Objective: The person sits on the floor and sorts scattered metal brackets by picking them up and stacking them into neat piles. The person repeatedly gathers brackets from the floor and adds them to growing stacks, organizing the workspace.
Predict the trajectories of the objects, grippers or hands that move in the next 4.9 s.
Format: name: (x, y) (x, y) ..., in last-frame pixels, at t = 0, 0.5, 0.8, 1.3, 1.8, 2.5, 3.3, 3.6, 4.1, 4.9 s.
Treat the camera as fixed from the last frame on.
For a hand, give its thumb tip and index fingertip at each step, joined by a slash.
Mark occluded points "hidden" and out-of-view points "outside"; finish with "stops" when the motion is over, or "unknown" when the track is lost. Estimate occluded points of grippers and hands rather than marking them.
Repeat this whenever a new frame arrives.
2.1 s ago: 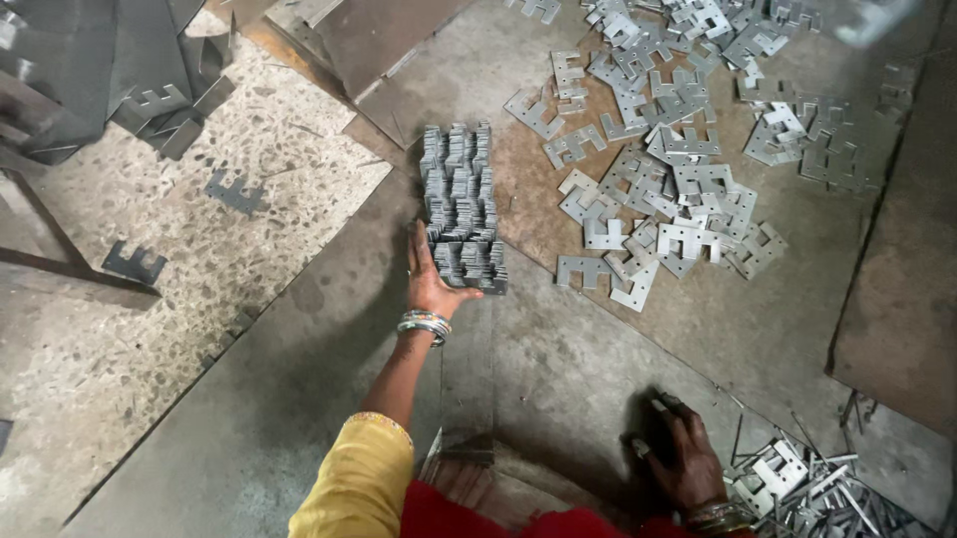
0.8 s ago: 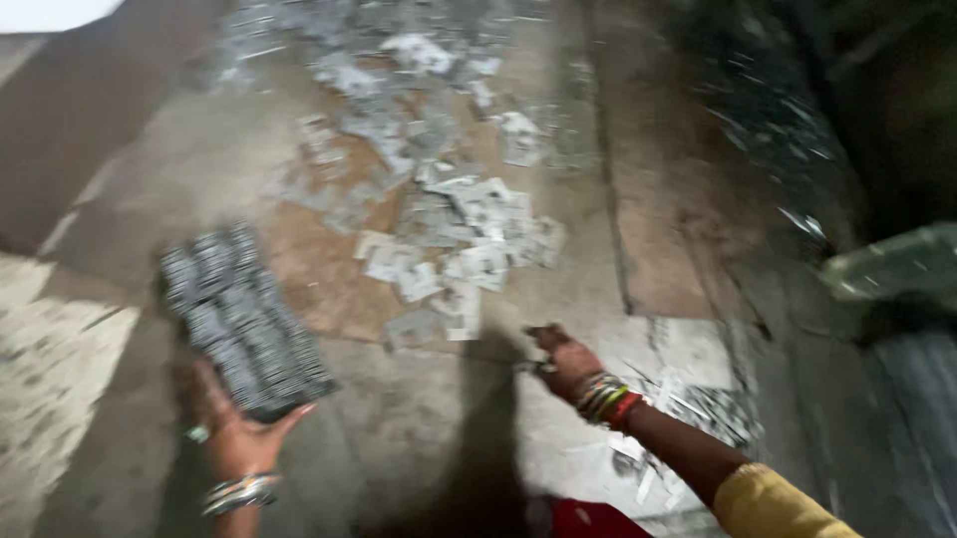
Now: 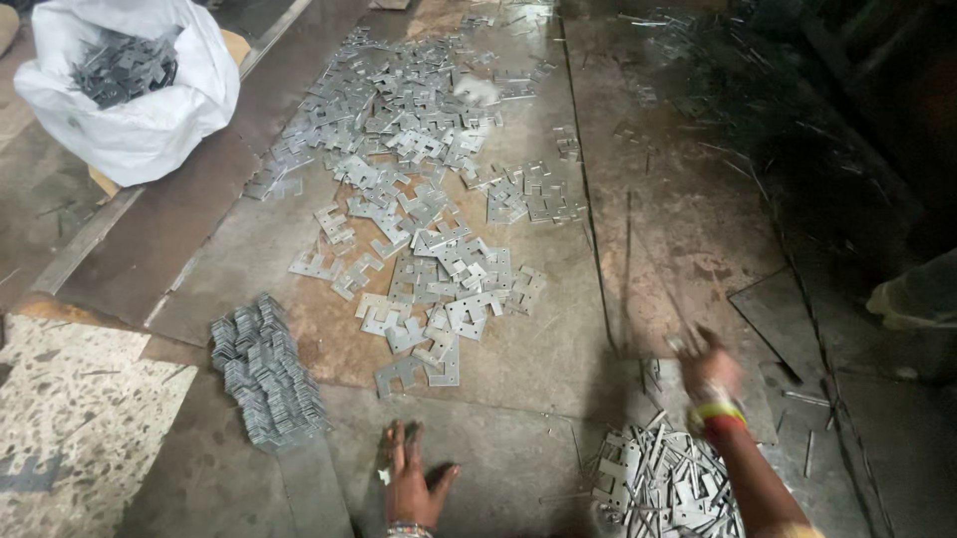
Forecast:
long thin metal raking rod: (680, 311) (562, 286) (565, 221) (484, 230) (407, 160) (393, 200) (465, 285) (479, 333) (294, 194) (548, 366)
heap of loose E-shaped metal plates: (426, 269) (426, 269) (426, 269) (417, 273) (420, 283) (410, 281) (428, 285) (434, 300) (441, 290) (447, 297)
left hand: (457, 468)/(416, 423) (450, 443)/(403, 406) (450, 441)/(401, 405) (454, 448)/(410, 415) (443, 443)/(423, 421) (438, 440)/(417, 422) (453, 455)/(407, 423) (457, 466)/(419, 429) (419, 442)/(418, 421) (445, 459)/(373, 422)
right hand: (680, 349)/(703, 330) (562, 326)/(572, 299) (550, 269)/(562, 261) (505, 306)/(519, 280) (420, 209)/(427, 196) (443, 273)/(458, 249) (521, 344)/(511, 312) (527, 386)/(527, 354) (324, 250)/(338, 232) (603, 411)/(593, 379)

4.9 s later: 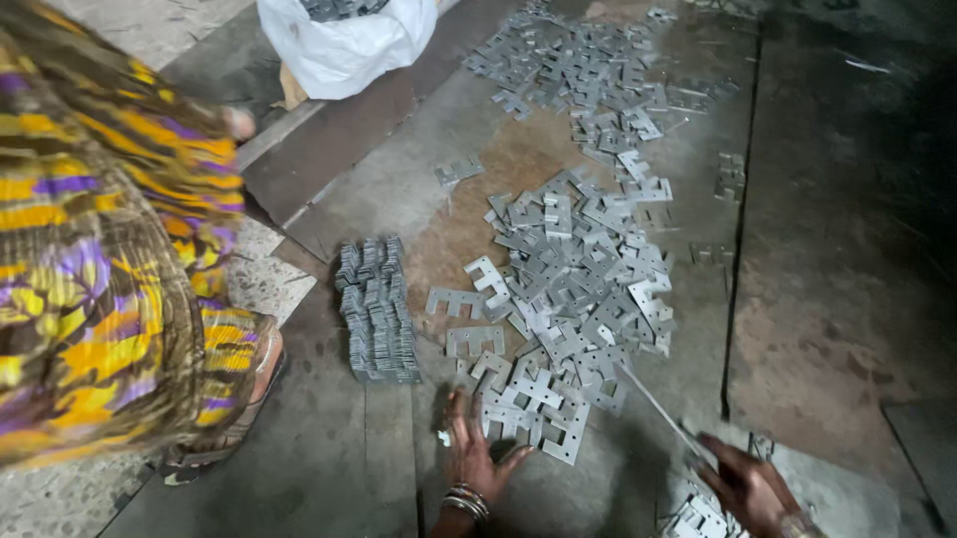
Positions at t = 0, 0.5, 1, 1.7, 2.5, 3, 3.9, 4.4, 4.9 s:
long thin metal raking rod: (650, 400) (611, 352) (520, 234) (558, 392) (660, 250) (631, 399) (787, 532) (861, 451) (861, 451)
handful of E-shaped metal plates: hidden hidden hidden hidden hidden hidden (562, 308) (576, 316) (561, 396)
heap of loose E-shaped metal plates: (565, 299) (565, 318) (581, 324) (565, 329) (576, 315) (583, 350) (588, 385) stops
left hand: (530, 450)/(471, 389) (531, 452)/(470, 386) (525, 460)/(471, 397) (523, 451)/(464, 392) (539, 475)/(479, 413) (581, 537)/(532, 465) (566, 344)/(567, 323) (569, 334)/(576, 300) (565, 387)/(554, 386)
right hand: (697, 466)/(696, 432) (624, 408)/(628, 378) (562, 320)/(568, 296) (616, 466)/(611, 429) (671, 328)/(681, 308) (630, 495)/(649, 459) outside (697, 395)/(674, 370) (662, 407)/(648, 379)

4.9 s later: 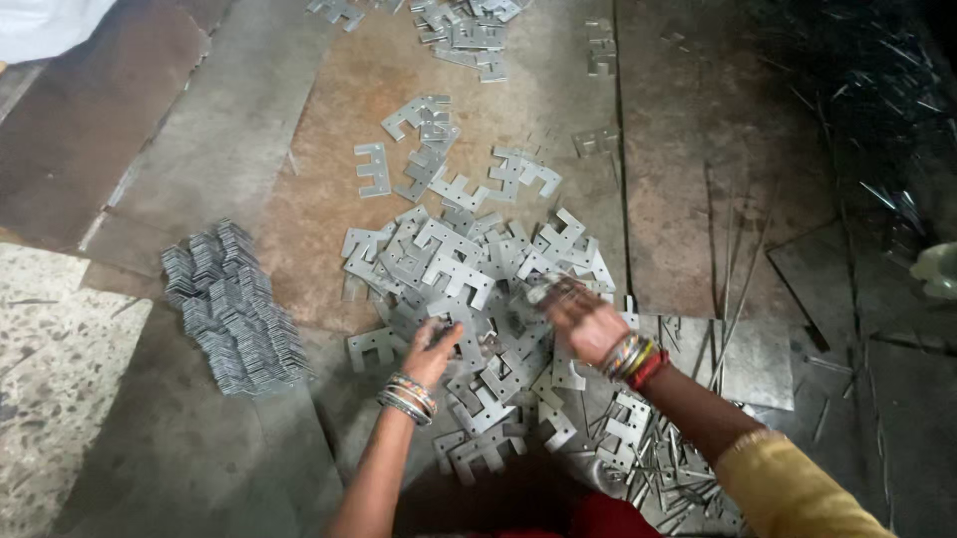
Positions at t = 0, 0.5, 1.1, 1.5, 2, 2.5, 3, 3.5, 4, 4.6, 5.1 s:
handful of E-shaped metal plates: (462, 332) (492, 374) (490, 390) (483, 400) (455, 407) (446, 409) (446, 420) (426, 429) (410, 437) (403, 427) (398, 414)
left hand: (463, 323)/(454, 322) (498, 360)/(483, 346) (501, 372)/(494, 355) (485, 382)/(484, 367) (432, 383)/(434, 369) (395, 383)/(431, 371) (407, 380)/(448, 384) (391, 399)/(427, 403) (357, 417)/(404, 403) (358, 409)/(401, 396) (368, 407)/(393, 388)
right hand: (562, 315)/(542, 291) (612, 326)/(617, 303) (565, 358)/(591, 348) (556, 312)/(556, 299) (516, 331)/(511, 311) (518, 356)/(494, 338) (532, 369)/(500, 350) (502, 393)/(467, 380) (481, 378)/(441, 363) (458, 283)/(448, 263) (434, 332)/(428, 311)

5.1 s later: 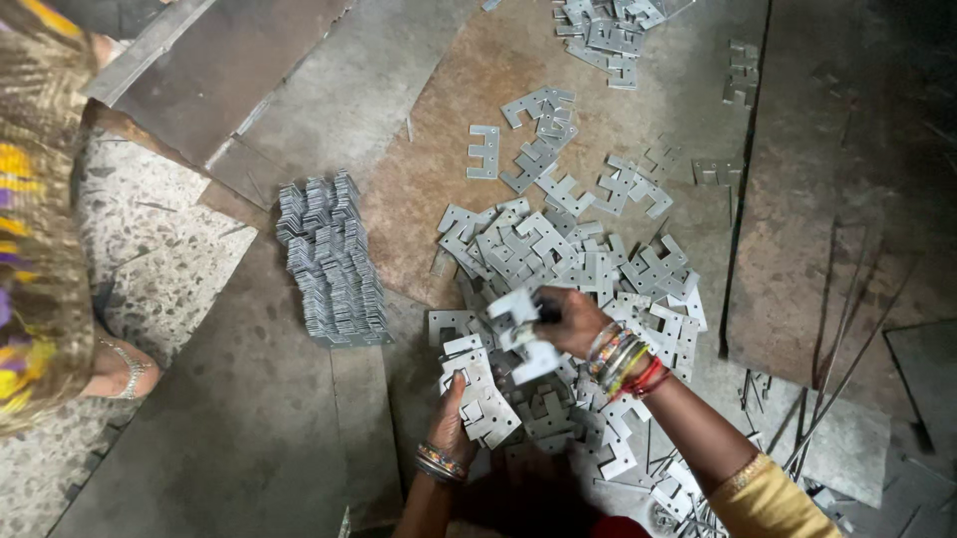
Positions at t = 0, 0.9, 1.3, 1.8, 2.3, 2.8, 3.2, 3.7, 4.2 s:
handful of E-shaped metal plates: (478, 392) (467, 385) (464, 389) (462, 387) (459, 388) (446, 388) (450, 392) (451, 392) (464, 399)
left hand: (455, 377)/(477, 365) (448, 370)/(466, 360) (432, 369)/(463, 363) (405, 368)/(445, 354) (435, 378)/(454, 368) (441, 373)/(456, 365) (432, 378)/(437, 365) (433, 382)/(447, 374) (436, 383)/(462, 377)
right hand: (536, 324)/(533, 302) (523, 309)/(510, 290) (526, 277)/(505, 244) (518, 316)/(484, 295) (513, 291)/(503, 269) (518, 245)/(513, 240) (447, 249)/(458, 224) (498, 329)/(488, 292) (520, 322)/(487, 314)

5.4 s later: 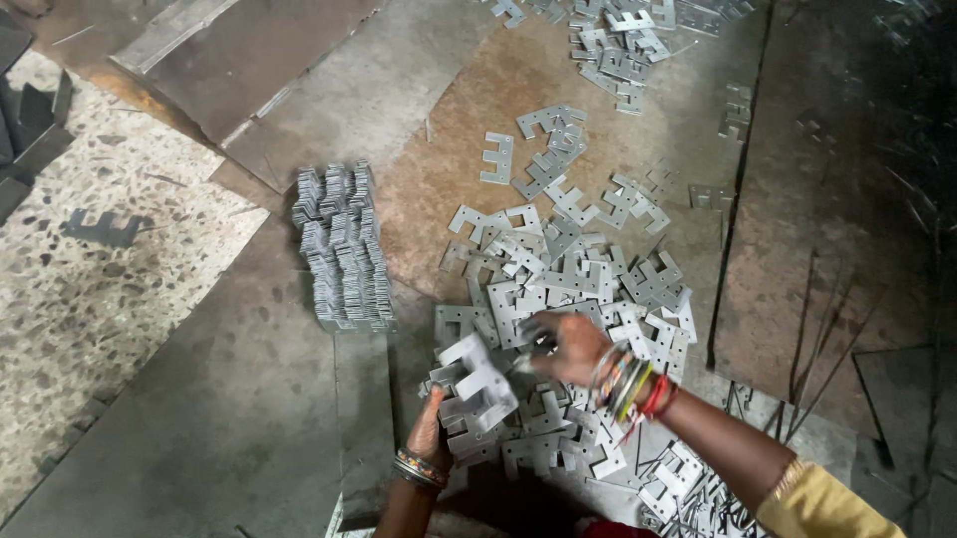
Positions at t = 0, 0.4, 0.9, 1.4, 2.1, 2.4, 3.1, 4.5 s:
handful of E-shaped metal plates: (468, 407) (467, 406) (456, 411) (458, 393) (442, 407) (439, 410) (454, 415) (364, 387)
left hand: (436, 386)/(462, 378) (451, 378)/(470, 380) (459, 391)/(470, 393) (446, 382)/(459, 376) (421, 398)/(444, 387) (423, 405)/(440, 393) (442, 407)/(457, 401) (397, 377)/(380, 353)
right hand: (527, 365)/(524, 330) (600, 325)/(572, 310) (532, 255)/(532, 240) (507, 327)/(523, 299) (505, 292)/(507, 269) (521, 251)/(512, 228) (579, 290)/(570, 271) (392, 410)/(406, 345)

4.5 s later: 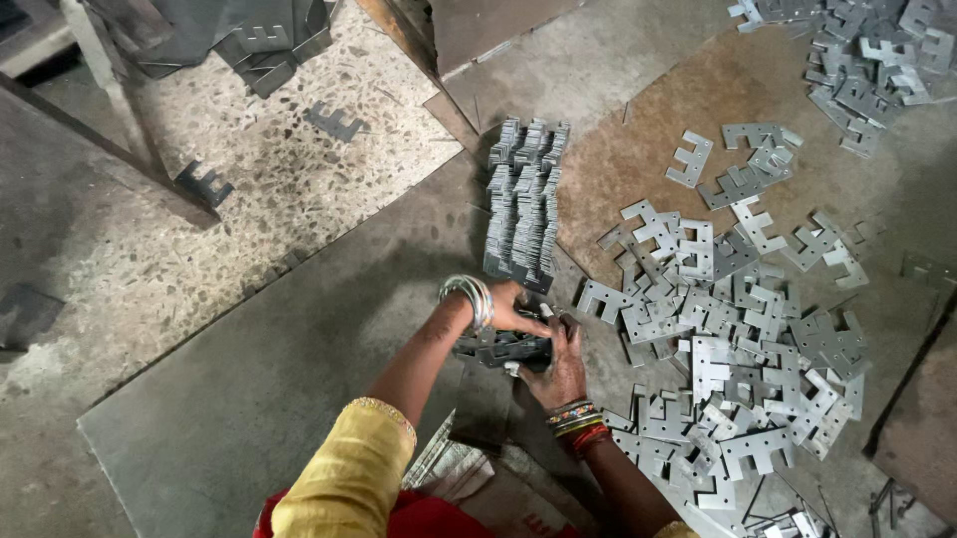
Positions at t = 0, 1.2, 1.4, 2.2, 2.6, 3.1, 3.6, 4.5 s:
row of stacked E-shaped metal plates: (522, 206) (520, 222) (523, 221) (521, 219) (538, 223) (582, 252) stops
handful of E-shaped metal plates: (504, 338) (507, 291) (513, 296) (507, 298) (524, 296) (565, 321) stops
left hand: (543, 337)/(523, 314) (494, 323)/(445, 243) (503, 321)/(478, 242) (516, 314)/(476, 241) (563, 300)/(542, 268) outside unknown
right hand: (519, 369)/(554, 314) (524, 323)/(571, 273) (523, 311)/(559, 264) (517, 322)/(558, 258) (563, 347)/(593, 289) outside/(782, 529) outside outside/(852, 530)

